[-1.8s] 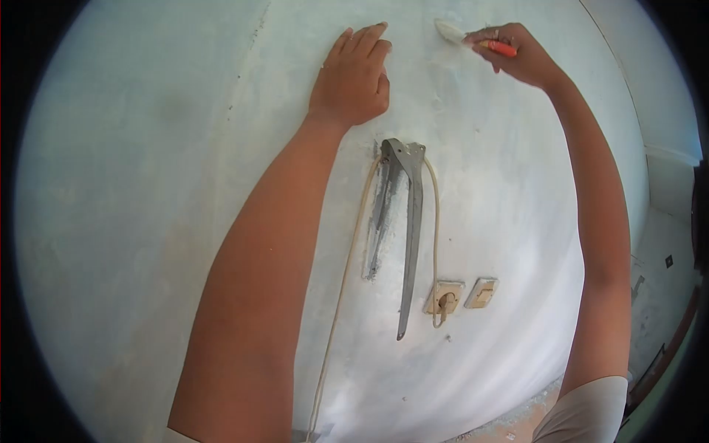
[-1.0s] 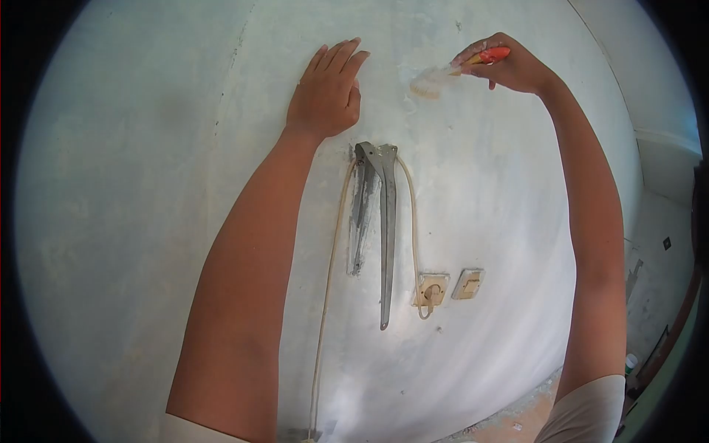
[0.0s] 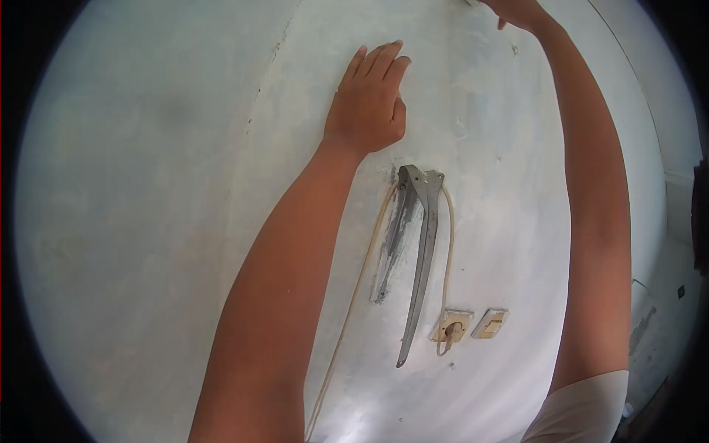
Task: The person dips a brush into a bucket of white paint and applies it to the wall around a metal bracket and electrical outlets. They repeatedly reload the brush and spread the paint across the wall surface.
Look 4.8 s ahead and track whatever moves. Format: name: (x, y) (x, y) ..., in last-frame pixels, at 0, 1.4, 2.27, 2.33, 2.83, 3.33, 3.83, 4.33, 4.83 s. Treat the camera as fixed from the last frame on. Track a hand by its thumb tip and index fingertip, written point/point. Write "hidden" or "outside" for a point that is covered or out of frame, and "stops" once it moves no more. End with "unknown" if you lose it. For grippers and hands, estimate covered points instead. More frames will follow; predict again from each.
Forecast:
paintbrush with orange-tipped handle: (471, 2) (493, 23) (514, 137) (508, 123) (467, 1) outside (506, 10) outside outside
left hand: (390, 90)/(407, 62) (396, 96)/(412, 69) (420, 89)/(432, 64) (420, 90)/(432, 65) (417, 93)/(424, 67) unknown
right hand: outside (487, 20)/(483, 21) (519, 142)/(509, 138) (516, 124)/(506, 119) outside outside (514, 10)/(510, 14) outside outside

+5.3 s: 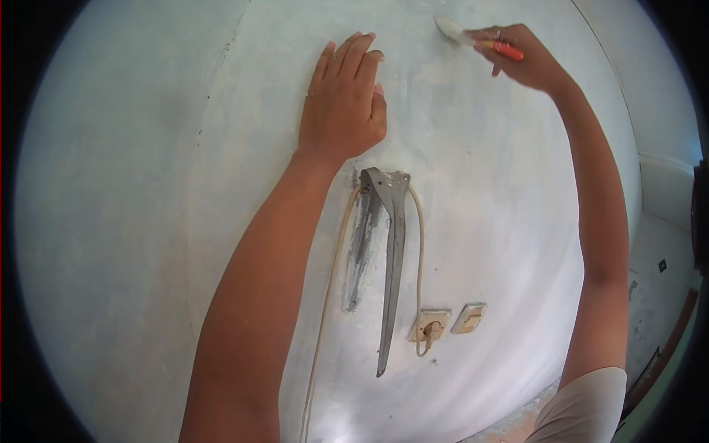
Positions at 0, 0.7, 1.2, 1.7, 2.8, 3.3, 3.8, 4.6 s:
paintbrush with orange-tipped handle: (476, 41) (495, 138) (472, 8) (457, 132) (449, 126) (489, 198) (494, 147) (471, 286)
left hand: (369, 88)/(380, 59) (374, 92)/(382, 66) (360, 82)/(366, 53) (360, 82)/(365, 54) (359, 84)/(363, 57) (365, 81)/(378, 50) (355, 142)/(359, 103) (379, 329)/(392, 290)
right hand: (478, 45)/(466, 38) (497, 141)/(488, 144) (474, 15)/(462, 14) (463, 137)/(457, 143) (459, 139)/(448, 140) (494, 202)/(486, 207) (494, 164)/(480, 154) (477, 292)/(460, 278)

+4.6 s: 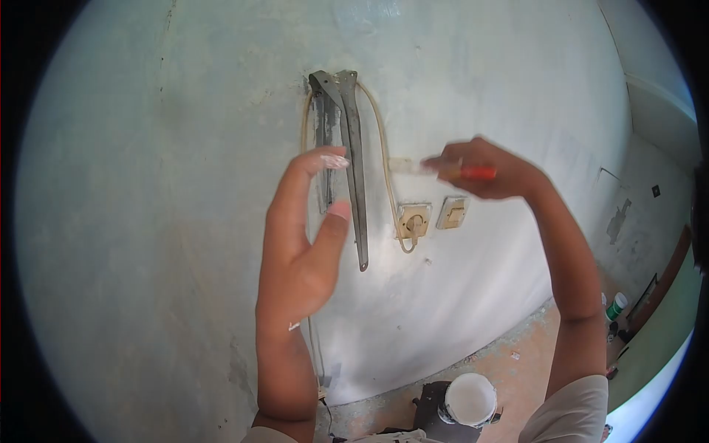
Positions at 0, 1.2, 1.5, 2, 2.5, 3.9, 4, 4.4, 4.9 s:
paintbrush with orange-tipped handle: (439, 169) (474, 351) (465, 388) (486, 392) (461, 403) (447, 404) (453, 398) (444, 406) (447, 402)
left hand: (333, 203)/(338, 162) (431, 387)/(435, 379) (429, 393)/(426, 388) (458, 387)/(455, 382) (475, 387)/(469, 386) (457, 391)/(452, 389) (459, 391)/(453, 389) (461, 389)/(455, 388) (469, 386)/(462, 386)
right hand: (446, 176)/(426, 163) (472, 358)/(470, 356) (461, 388)/(462, 389) (484, 388)/(481, 391) (462, 404)/(458, 405) (447, 406)/(448, 409) (454, 397)/(454, 401) (446, 407)/(447, 412) (446, 409)/(448, 412)

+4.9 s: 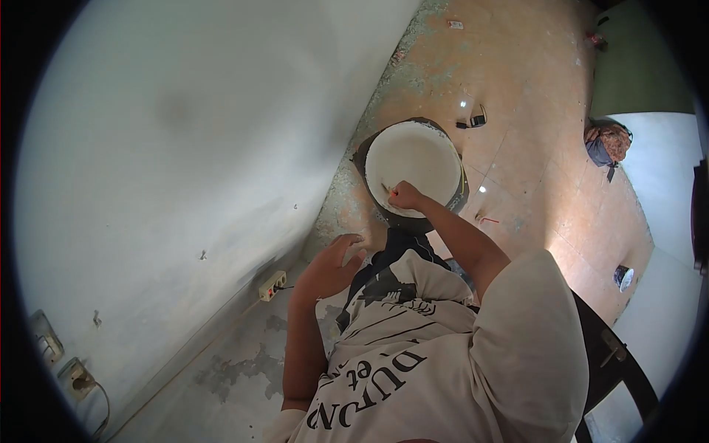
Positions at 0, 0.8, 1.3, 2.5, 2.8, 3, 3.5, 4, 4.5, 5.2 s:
paintbrush with orange-tipped handle: (387, 189) (404, 195) (254, 227) (193, 360) (194, 373) (182, 392) (141, 408) (152, 382) (181, 385) (180, 359)
left hand: (363, 253)/(357, 239) (348, 268)/(345, 249) (280, 298)/(262, 272) (213, 374)/(202, 364) (210, 383)/(210, 373) (191, 398)/(190, 386) (149, 415)/(150, 401) (156, 389)/(166, 377) (187, 391)/(202, 388) (185, 366)/(200, 359)
right hand: (391, 201)/(398, 203) (411, 211)/(408, 207) (276, 269)/(270, 260) (221, 372)/(207, 362) (225, 378)/(207, 377) (223, 387)/(207, 385) (218, 371)/(207, 367) (217, 364)/(212, 358) (226, 345)/(225, 339) (226, 339)/(226, 335)

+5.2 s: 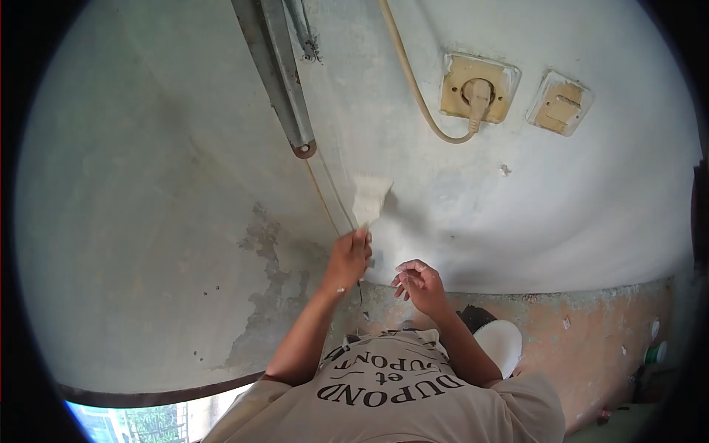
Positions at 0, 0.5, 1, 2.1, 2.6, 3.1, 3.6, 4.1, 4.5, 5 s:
paintbrush with orange-tipped handle: (364, 219) (345, 194) (367, 227) (381, 256) (364, 197) (360, 220) (376, 226) (376, 175) (361, 154) (380, 272)
left hand: (363, 228)/(370, 246) (340, 201)/(359, 218) (365, 233)/(375, 246) (380, 260)/(385, 274) (359, 204)/(377, 227) (360, 228)/(374, 245) (374, 237)/(391, 244) (323, 249)/(337, 231) (319, 251)/(335, 241) (328, 266)/(344, 259)
right hand: (402, 276)/(398, 272) (397, 277)/(394, 274) (403, 281)/(399, 278) (417, 281)/(413, 283) (409, 267)/(405, 270) (395, 272)/(391, 275) (385, 264)/(373, 257) (371, 202)/(369, 200) (356, 168)/(345, 164) (381, 270)/(373, 281)

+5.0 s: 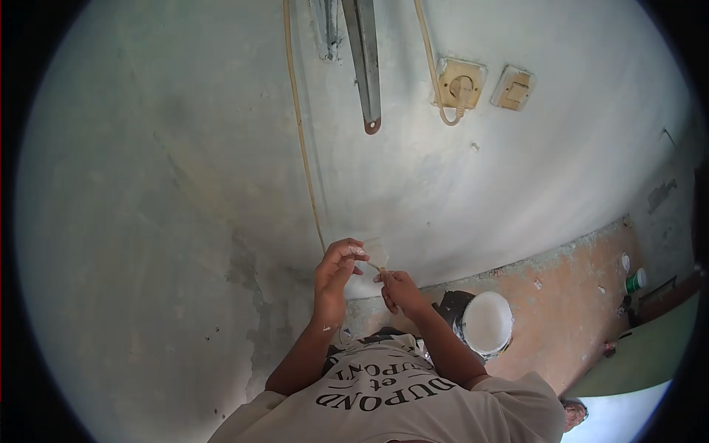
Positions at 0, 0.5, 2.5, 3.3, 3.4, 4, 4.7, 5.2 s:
paintbrush with orange-tipped handle: (380, 268) (398, 182) (349, 248) (359, 167) (358, 180) (379, 190) (385, 216) (390, 241)
left hand: (349, 263)/(362, 252) (339, 288)/(357, 280) (318, 301)/(333, 291) (339, 309)/(353, 296) (337, 307)/(352, 295) (315, 320)/(329, 307) outside outside
right hand: (382, 265)/(374, 279) (402, 178)/(387, 204) (348, 258)/(345, 277) (356, 177)/(354, 207) (355, 188)/(355, 216) (380, 205)/(377, 227) (386, 228)/(383, 246) (389, 247)/(385, 263)

